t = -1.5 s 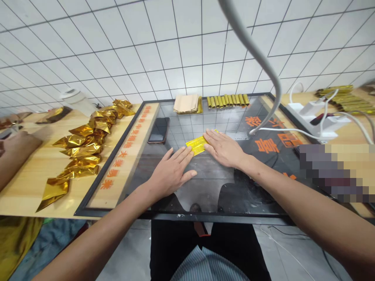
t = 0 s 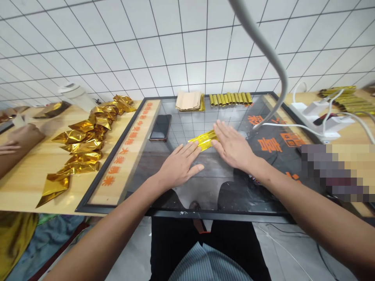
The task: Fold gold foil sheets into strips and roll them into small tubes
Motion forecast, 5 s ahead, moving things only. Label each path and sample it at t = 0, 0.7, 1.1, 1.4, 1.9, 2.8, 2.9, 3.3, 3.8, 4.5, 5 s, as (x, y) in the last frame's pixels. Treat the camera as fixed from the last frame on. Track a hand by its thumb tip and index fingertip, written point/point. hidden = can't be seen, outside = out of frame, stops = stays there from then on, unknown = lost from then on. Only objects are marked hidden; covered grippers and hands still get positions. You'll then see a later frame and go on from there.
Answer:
folded gold foil sheet: (203, 141) (206, 140) (206, 138) (207, 139) (204, 142) (206, 139) (207, 140) (213, 128) (216, 147) (208, 146) (207, 146)
left hand: (204, 167)/(202, 150) (203, 166)/(202, 149) (204, 167)/(204, 149) (204, 167)/(203, 148) (204, 167)/(203, 150) (197, 140)/(196, 137) (197, 141)/(197, 139) (198, 134)/(201, 135) (218, 163)/(218, 152) (216, 164)/(216, 149) (212, 173)/(212, 154)
right hand: (211, 142)/(213, 127) (218, 144)/(221, 133) (200, 147)/(202, 131) (200, 146)/(201, 134) (205, 142)/(206, 131) (217, 128)/(217, 119) (219, 127)/(219, 118) (227, 119)/(227, 108) unknown

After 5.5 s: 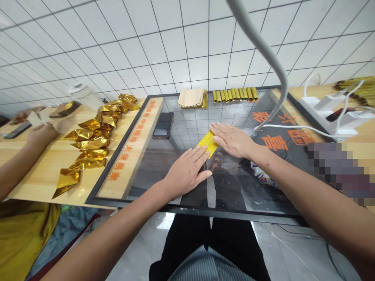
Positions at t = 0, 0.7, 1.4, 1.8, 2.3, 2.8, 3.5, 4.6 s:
folded gold foil sheet: (207, 145) (208, 143) (210, 142) (210, 141) (210, 138) (209, 141) (209, 141) (210, 138)
right hand: (213, 138)/(208, 129) (215, 138)/(210, 127) (211, 161)/(206, 145) (222, 138)/(218, 128) (205, 153)/(198, 140) (215, 135)/(211, 124) (215, 140)/(212, 126) (201, 163)/(196, 140)

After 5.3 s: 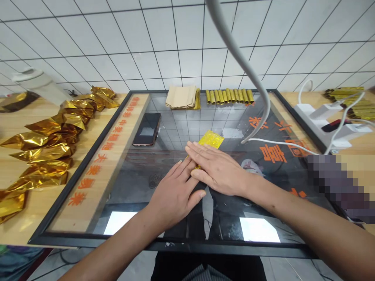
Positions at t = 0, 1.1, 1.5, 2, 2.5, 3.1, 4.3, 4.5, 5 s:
folded gold foil sheet: (206, 148) (200, 149) (197, 147) (197, 147) (198, 147) (198, 147) (197, 146) (199, 146) (205, 145)
left hand: (205, 192)/(204, 169) (188, 167)/(189, 157) (221, 164)/(213, 140) (206, 160)/(198, 142) (191, 152)/(191, 139) (204, 163)/(203, 146) (190, 151)/(184, 137) (189, 149)/(186, 134) (200, 161)/(195, 141)
right hand: (193, 170)/(188, 146) (208, 157)/(206, 141) (209, 162)/(204, 143) (206, 163)/(204, 144) (205, 163)/(204, 144) (207, 162)/(207, 143) (210, 158)/(210, 141) (211, 158)/(208, 141) (202, 167)/(202, 143)

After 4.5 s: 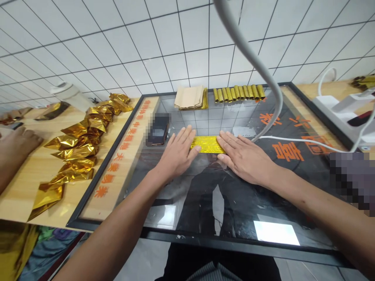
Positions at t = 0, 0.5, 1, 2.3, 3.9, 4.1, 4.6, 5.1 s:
folded gold foil sheet: (207, 144) (214, 143) (213, 142) (216, 145) (211, 146) (210, 148) (214, 138) (212, 142)
left hand: (198, 147)/(195, 132) (209, 158)/(204, 140) (209, 158)/(205, 140) (207, 154)/(207, 142) (197, 143)/(201, 142) (199, 142)/(200, 136) (209, 153)/(216, 140) (204, 147)/(213, 142)
right hand: (220, 156)/(217, 139) (211, 164)/(210, 141) (219, 157)/(221, 139) (231, 139)/(225, 127) (225, 137)/(220, 139) (223, 140)/(220, 143) (227, 139)/(226, 126) (230, 134)/(224, 127)

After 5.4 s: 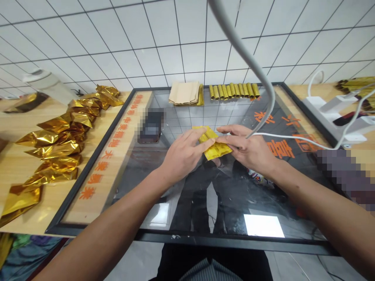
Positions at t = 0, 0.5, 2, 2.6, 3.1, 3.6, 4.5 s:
folded gold foil sheet: (211, 143) (209, 145) (216, 150) (215, 150) stops
left hand: (199, 147)/(213, 142) (197, 154)/(212, 150) (201, 159)/(218, 157) (201, 159)/(218, 158) (204, 161)/(218, 163) (213, 175)/(216, 162) (213, 165)/(221, 160)
right hand: (227, 144)/(214, 142) (228, 150)/(214, 153) (225, 143)/(211, 134) (232, 173)/(226, 159) (234, 168)/(232, 170) (235, 163)/(236, 168) (230, 169)/(223, 165)

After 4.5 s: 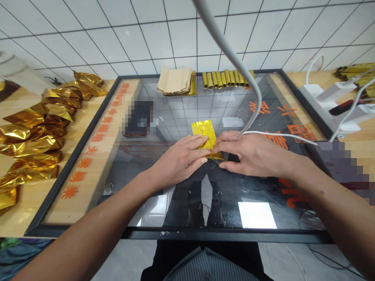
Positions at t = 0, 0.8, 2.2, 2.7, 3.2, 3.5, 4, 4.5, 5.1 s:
left hand: (205, 159)/(213, 154) (200, 154)/(200, 157) (200, 159)/(201, 159) (201, 155)/(200, 161) (200, 150)/(194, 159) (199, 152)/(194, 159) (199, 152)/(194, 159) (196, 151)/(197, 146) (195, 151)/(207, 150)
right hand: (221, 163)/(214, 159) (216, 152)/(218, 157) (219, 159)/(216, 158) (215, 152)/(219, 157) (214, 150)/(221, 155) (215, 150)/(223, 155) (215, 150)/(224, 154) (215, 151)/(224, 151) (217, 151)/(223, 147)

